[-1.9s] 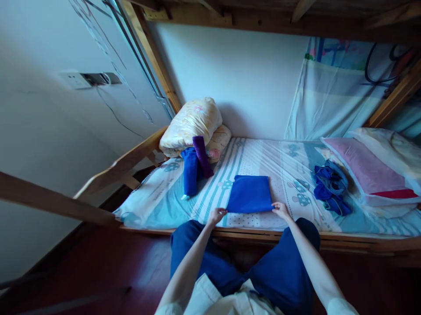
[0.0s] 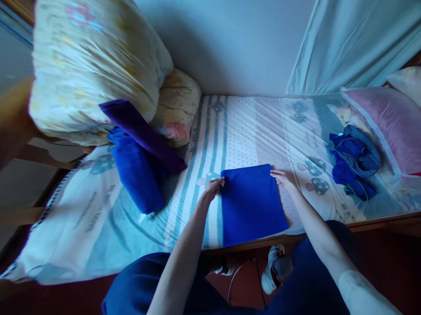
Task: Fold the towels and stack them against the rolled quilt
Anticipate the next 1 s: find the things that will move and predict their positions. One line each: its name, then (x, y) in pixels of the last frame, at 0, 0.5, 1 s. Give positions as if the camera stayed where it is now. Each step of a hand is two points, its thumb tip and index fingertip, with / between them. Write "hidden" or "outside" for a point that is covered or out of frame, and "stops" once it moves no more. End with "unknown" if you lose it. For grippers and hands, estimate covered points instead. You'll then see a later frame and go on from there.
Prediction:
right hand: (269, 173)/(269, 171) (266, 165)/(267, 166) (267, 164)/(267, 164)

